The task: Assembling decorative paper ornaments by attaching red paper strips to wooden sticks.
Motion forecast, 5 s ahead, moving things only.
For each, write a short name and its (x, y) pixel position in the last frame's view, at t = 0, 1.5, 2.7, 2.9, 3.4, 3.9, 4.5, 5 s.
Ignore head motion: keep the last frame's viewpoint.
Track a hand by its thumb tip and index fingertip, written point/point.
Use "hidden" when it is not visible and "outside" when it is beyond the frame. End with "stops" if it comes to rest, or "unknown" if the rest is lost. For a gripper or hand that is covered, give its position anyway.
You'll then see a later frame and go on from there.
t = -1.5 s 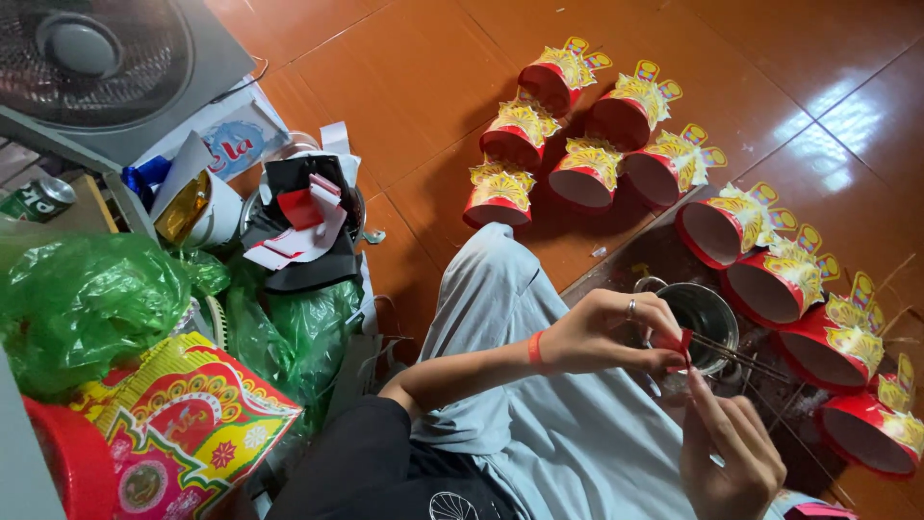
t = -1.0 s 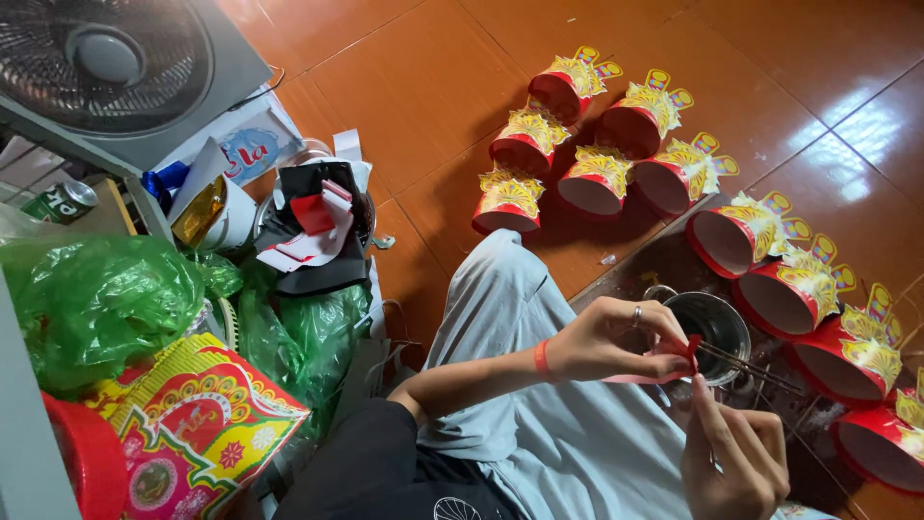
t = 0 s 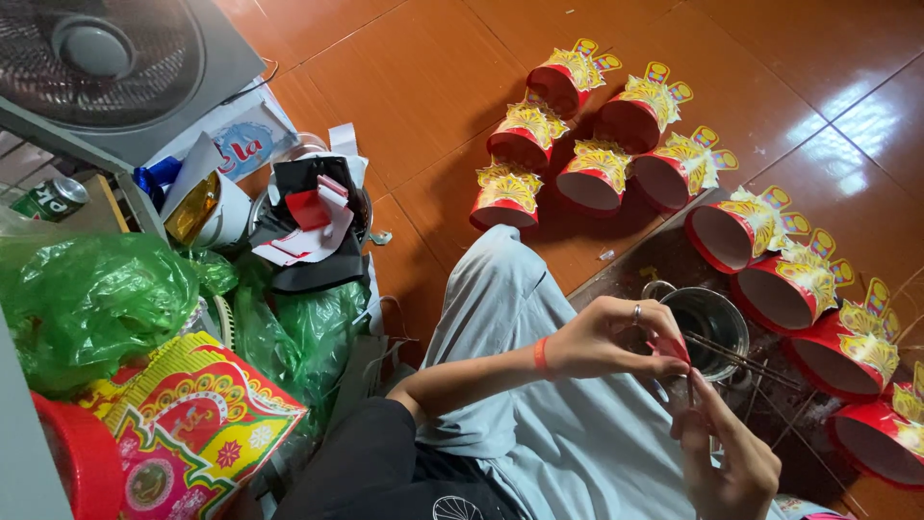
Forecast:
wooden stick with fringed red paper strip: (686, 367) (681, 373) (679, 367) (684, 371) (676, 347) (677, 347) (678, 357) (680, 357)
left hand: (672, 372)/(674, 363) (667, 379)/(675, 367) (670, 369)/(669, 367) (672, 364)/(670, 362) (664, 338)/(666, 327) (658, 342)/(663, 329) (660, 347)/(663, 341) (659, 348)/(662, 344)
right hand: (690, 410)/(698, 374) (685, 385)/(699, 380) (685, 378)/(701, 373) (697, 381)/(711, 362) (698, 387)/(693, 380) (706, 389)/(703, 382) (696, 389)/(699, 384) (694, 383)/(701, 374)

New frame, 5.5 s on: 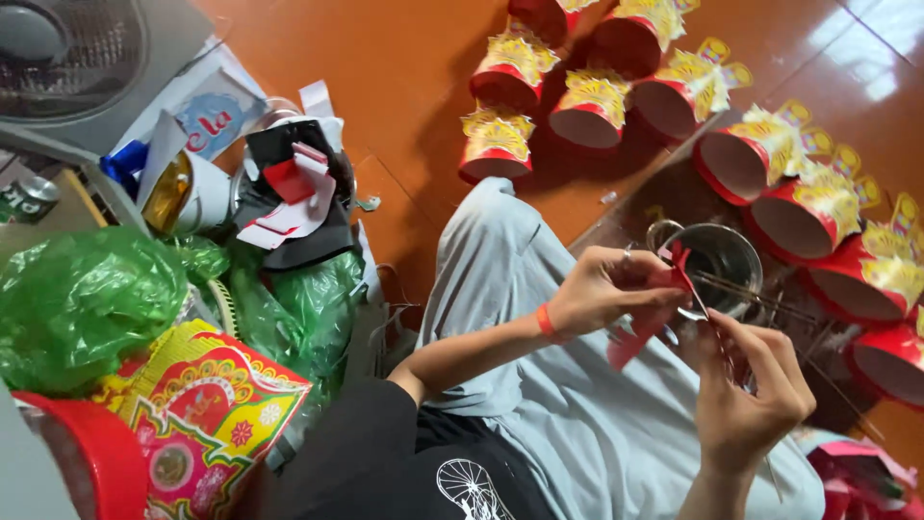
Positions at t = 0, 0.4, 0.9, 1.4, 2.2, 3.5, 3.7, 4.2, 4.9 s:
wooden stick with fringed red paper strip: (690, 289) (682, 283) (671, 280) (677, 288) (672, 296) (670, 293) (670, 294) (677, 296) (673, 276)
left hand: (671, 295)/(672, 295) (667, 296)/(673, 288) (670, 285)/(675, 275) (667, 282)/(676, 285) (662, 293)/(670, 291) (655, 302)/(663, 289) (656, 299)/(663, 283) (663, 301)/(671, 291) (657, 291)/(662, 288)
right hand: (709, 326)/(719, 315) (700, 327)/(708, 316) (693, 340)/(685, 321) (691, 351)/(672, 342) (685, 345)/(686, 330) (701, 332)/(711, 327) (698, 331)/(714, 323) (699, 327)/(716, 322) (694, 342)/(676, 340)

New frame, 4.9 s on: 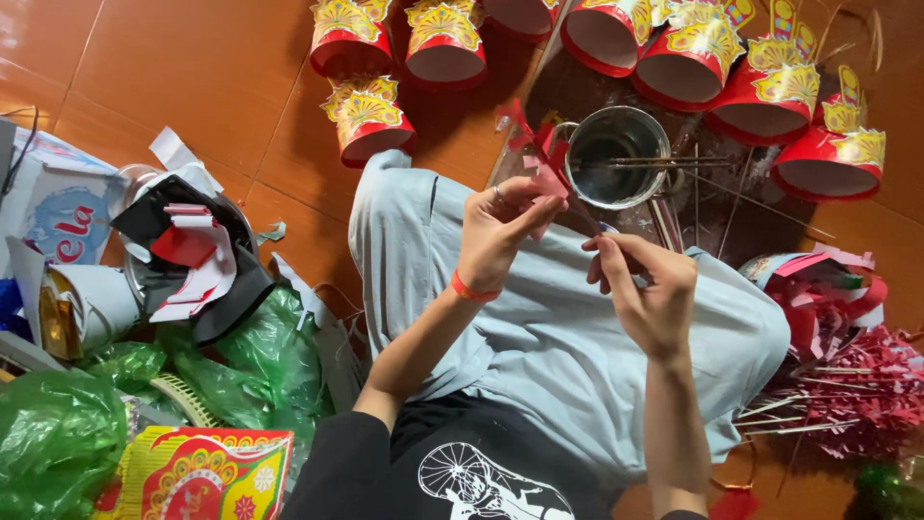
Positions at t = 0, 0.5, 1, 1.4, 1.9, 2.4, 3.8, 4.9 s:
left hand: (553, 202)/(558, 196) (554, 204)/(558, 191) (564, 214)/(569, 198) (568, 215)/(575, 195) (560, 200)/(573, 190) (564, 210)/(567, 192) (549, 199)/(553, 188) (550, 206)/(552, 190)
right hand: (604, 239)/(589, 243) (596, 237)/(592, 230) (609, 234)/(608, 225) (607, 231)/(615, 220) (607, 225)/(615, 216) (604, 224)/(613, 216) (591, 246)/(572, 237) (590, 239)/(583, 225)

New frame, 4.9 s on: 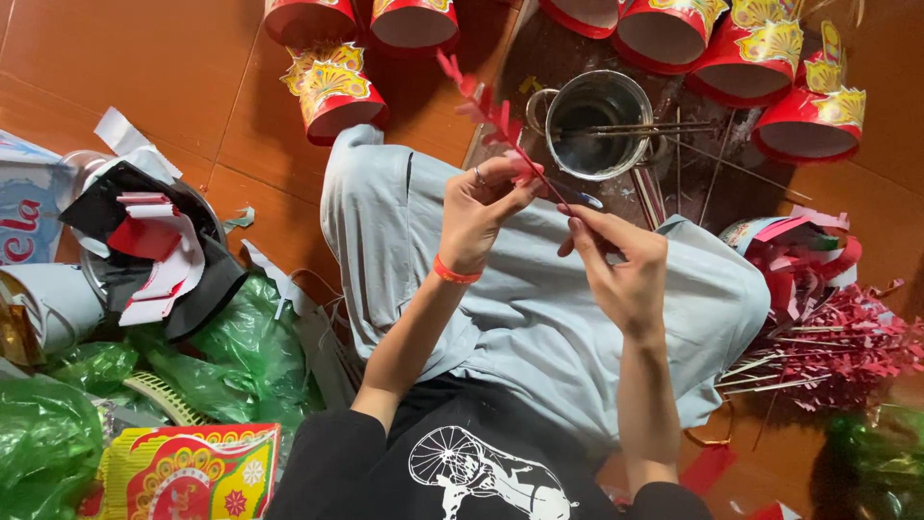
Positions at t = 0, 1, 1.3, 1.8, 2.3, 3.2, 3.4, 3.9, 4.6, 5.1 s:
wooden stick with fringed red paper strip: (523, 156) (517, 156) (516, 154) (513, 95) (503, 83) (500, 95) (500, 109) (502, 107) (507, 111) (511, 110)
left hand: (531, 186)/(533, 169) (525, 167)/(530, 155) (524, 160)/(531, 160) (495, 88)/(501, 84) (480, 70)/(484, 67) (482, 90)/(487, 86) (485, 101)/(490, 97) (484, 107)/(490, 103) (498, 116)/(504, 105) (506, 125)/(512, 112)
right hand: (574, 220)/(566, 205) (577, 207)/(572, 185) (578, 201)/(572, 178) (597, 152)/(593, 134) (586, 114)/(581, 106) (579, 126)/(567, 108) (551, 147)/(529, 120) (516, 145)/(492, 110) (553, 117)/(554, 81) (554, 148)/(548, 142)

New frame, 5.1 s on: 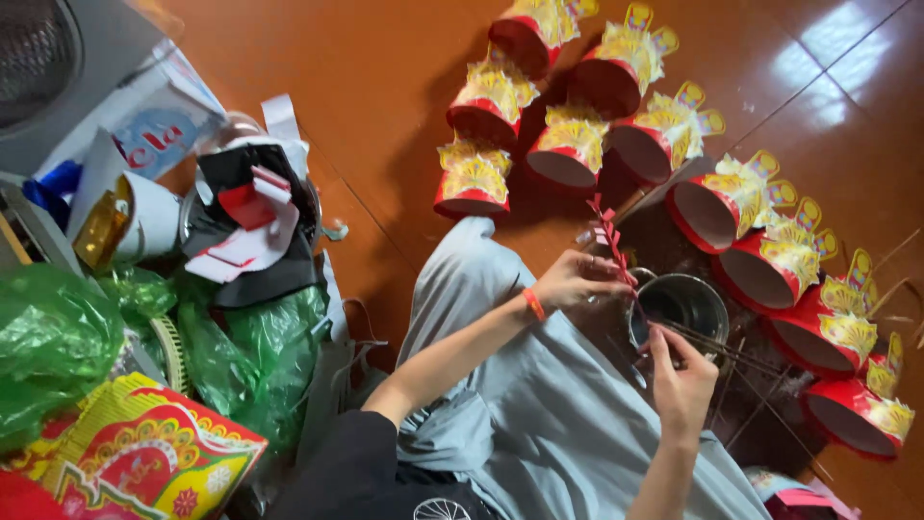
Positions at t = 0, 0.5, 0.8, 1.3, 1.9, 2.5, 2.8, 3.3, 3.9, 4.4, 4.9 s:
wooden stick with fringed red paper strip: (627, 277) (626, 270) (623, 267) (631, 271) (634, 269) (796, 356) outside outside outside stops
left hand: (621, 288)/(628, 280) (619, 285)/(624, 268) (619, 281)/(621, 260) (621, 282)/(629, 256) (625, 281)/(636, 244) (629, 286)/(642, 277) (606, 283)/(614, 279) (597, 275)/(601, 275) (596, 295)/(600, 293) (606, 316)/(610, 312) (607, 312)/(607, 309)
right hand: (656, 330)/(650, 322) (641, 325)/(645, 314) (630, 319)/(639, 310) (616, 325)/(609, 311) (635, 327)/(623, 313) (788, 421)/(793, 407) outside outside (709, 366)/(747, 364) (665, 333)/(682, 332) (680, 330)/(687, 337)

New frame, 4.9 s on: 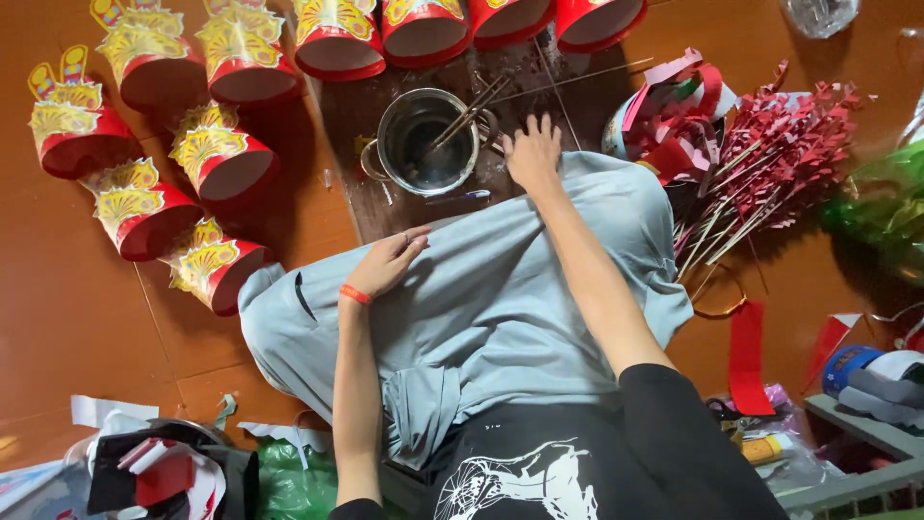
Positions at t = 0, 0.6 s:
right hand: (503, 142)/(516, 135) (570, 140)/(581, 127)

